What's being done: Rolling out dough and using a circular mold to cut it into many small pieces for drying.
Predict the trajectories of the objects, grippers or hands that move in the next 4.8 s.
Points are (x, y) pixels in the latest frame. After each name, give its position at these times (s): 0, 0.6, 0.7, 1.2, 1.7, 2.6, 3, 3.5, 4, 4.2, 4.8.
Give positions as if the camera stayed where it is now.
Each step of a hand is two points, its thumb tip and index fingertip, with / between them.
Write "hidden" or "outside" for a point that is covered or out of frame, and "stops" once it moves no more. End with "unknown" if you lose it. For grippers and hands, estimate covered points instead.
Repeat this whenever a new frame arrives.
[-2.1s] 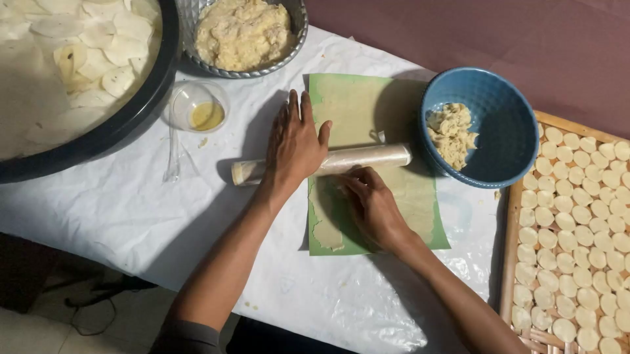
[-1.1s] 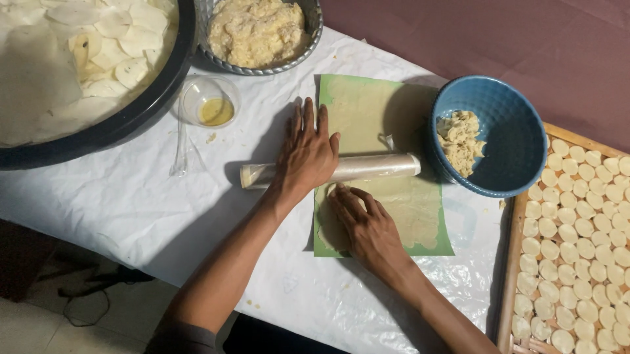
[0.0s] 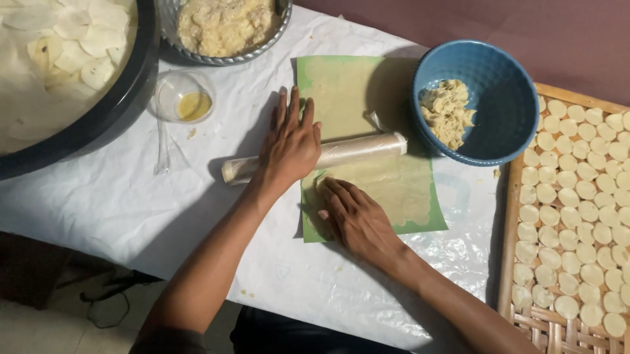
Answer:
plastic-wrapped rolling pin: (316, 157) (314, 161) (314, 162) (317, 168) (317, 170) (316, 187) (325, 190) (322, 211) (323, 207) (321, 199) (328, 202)
left hand: (319, 123)/(310, 101) (317, 130)/(308, 108) (317, 131)/(310, 110) (314, 144)/(307, 115) (298, 153)/(291, 112) (307, 183)/(297, 144) (293, 161)/(282, 120) (300, 207)/(291, 161) (307, 184)/(301, 148) (309, 175)/(297, 141) (312, 179)/(296, 143)
right hand: (319, 212)/(325, 191) (311, 200)/(316, 182) (310, 203)/(316, 184) (346, 124)/(348, 115) (346, 145)/(351, 102) (346, 168)/(353, 128) (344, 130)/(359, 91) (347, 183)/(352, 141) (356, 172)/(358, 137) (347, 164)/(353, 131) (331, 238)/(328, 232)

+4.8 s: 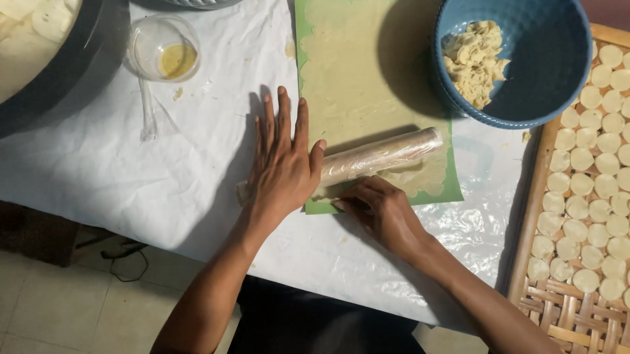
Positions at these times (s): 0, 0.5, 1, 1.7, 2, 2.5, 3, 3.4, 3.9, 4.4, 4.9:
plastic-wrapped rolling pin: (342, 167) (341, 168) (343, 184) (355, 187) (349, 182) (349, 179) (349, 184) (351, 204) (352, 194) (311, 151) (309, 110)
left hand: (322, 142)/(302, 100) (317, 143)/(300, 105) (324, 180)/(307, 145) (337, 184)/(320, 143) (338, 177)/(320, 137) (337, 167)/(320, 133) (339, 181)/(329, 146) (346, 216)/(345, 187) (359, 201)/(341, 159) (285, 192)/(266, 168) (299, 160)/(276, 144)
right hand: (345, 206)/(342, 199) (358, 190)/(362, 192) (343, 141)/(351, 97) (357, 151)/(367, 101) (387, 223)/(397, 184) (393, 213)/(386, 206) (403, 194)/(407, 197) (385, 161)/(384, 120) (392, 149)/(396, 115) (509, 61)/(511, 45) (504, 54)/(502, 60)

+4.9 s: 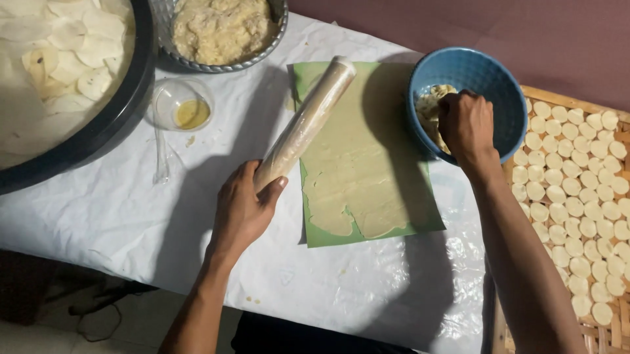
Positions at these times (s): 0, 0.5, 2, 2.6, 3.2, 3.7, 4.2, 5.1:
plastic-wrapped rolling pin: (295, 141) (292, 140) (307, 158) (314, 194) (319, 195) (314, 164) stops
left hand: (286, 182)/(264, 170) (287, 165)/(271, 160) (294, 162)/(278, 156) (305, 199)/(298, 165) (312, 209)/(305, 175) (312, 142)/(295, 120) (310, 141)/(293, 119) (305, 141)/(290, 118)
right hand: (445, 108)/(445, 112) (365, 163)/(364, 153) (347, 149)/(335, 145) (338, 170)/(344, 135) (350, 192)/(353, 155) (472, 122)/(471, 122) (432, 124)/(439, 123) (350, 208)/(347, 205)

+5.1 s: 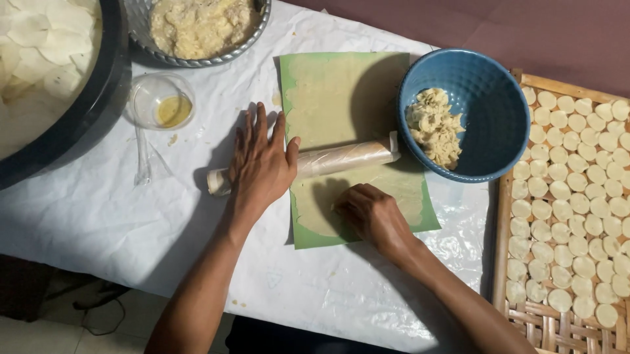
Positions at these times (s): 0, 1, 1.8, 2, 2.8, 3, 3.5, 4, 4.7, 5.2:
plastic-wrapped rolling pin: (303, 166) (317, 204) (325, 214) (332, 231) (338, 228) (347, 221) (273, 163) (253, 171) stops
green sheet with flattened dough: (354, 148) (354, 148) (354, 148) (354, 148) (354, 148) (378, 144) (385, 168) (356, 230) (405, 242) (435, 236)
blue bowl with dough scraps: (464, 115) (464, 115) (464, 115) (464, 115) (464, 115) (464, 115) (464, 115) (451, 130) (492, 89) (492, 89)
small round white mold: hidden hidden hidden hidden hidden (522, 165) (522, 165) (522, 165) (502, 176) (518, 170)
left hand: (296, 141)/(280, 117) (313, 216)/(310, 183) (309, 198)/(297, 166) (325, 239)/(310, 201) (330, 248)/(327, 213) (325, 254)/(311, 218) (301, 172)/(281, 141) (403, 126)/(390, 119) (303, 238)/(296, 246) (328, 243)/(322, 231)
right hand: (344, 211)/(342, 208) (346, 239)/(352, 234) (359, 192)/(356, 154) (370, 232)/(372, 194) (431, 226)/(429, 203) (469, 222)/(462, 219) (475, 244)/(470, 226) (464, 283)/(459, 258) (511, 175)/(530, 201) (503, 166)/(536, 166)

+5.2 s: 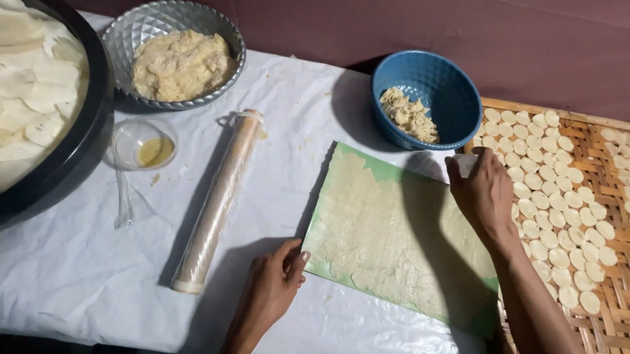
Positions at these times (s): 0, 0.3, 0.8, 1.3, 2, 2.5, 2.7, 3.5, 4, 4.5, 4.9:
green sheet with flattened dough: (406, 234) (409, 221) (415, 225) stops
small round white mold: (463, 165) (362, 213) (335, 229) (334, 226) (353, 242) (354, 240) (355, 237) (337, 204) (346, 195) (350, 181) (350, 184)
left hand: (306, 258)/(299, 248) (307, 248)/(304, 234) (305, 254)/(304, 243) (306, 250)/(305, 246) (303, 249)/(301, 238) (304, 249)/(302, 243) (304, 250)/(302, 242) (303, 251)/(303, 245) (305, 248)/(304, 243) (304, 248)/(304, 240) (306, 248)/(305, 246)
right hand: (451, 161)/(477, 159) (364, 227)/(360, 193) (325, 237)/(338, 218) (320, 233)/(328, 206) (352, 249)/(356, 221) (353, 243)/(354, 221) (348, 246)/(354, 220) (330, 208)/(344, 187) (341, 200)/(343, 196) (342, 191)/(356, 175) (353, 181)/(358, 174)

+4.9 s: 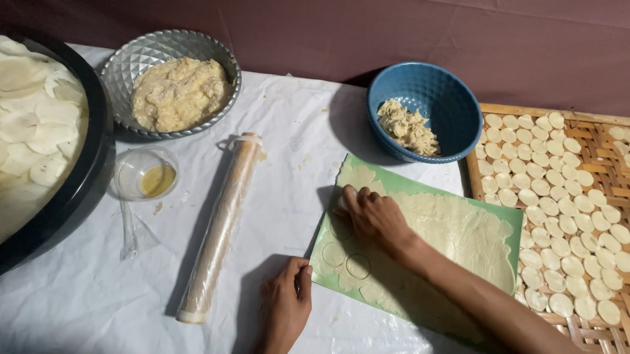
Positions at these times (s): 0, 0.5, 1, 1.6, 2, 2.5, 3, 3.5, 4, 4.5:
small round white mold: (349, 202) (357, 182) (354, 178) (347, 183) (363, 237) (361, 236) (364, 231) (374, 211) (374, 212) (377, 193)
right hand: (349, 201)/(354, 193) (351, 187)/(363, 175) (339, 179)/(357, 173) (339, 187)/(352, 176) (366, 250)/(367, 225) (352, 253)/(358, 238) (360, 240)/(369, 226) (353, 223)/(372, 212) (362, 227)/(367, 211) (364, 199)/(379, 183)

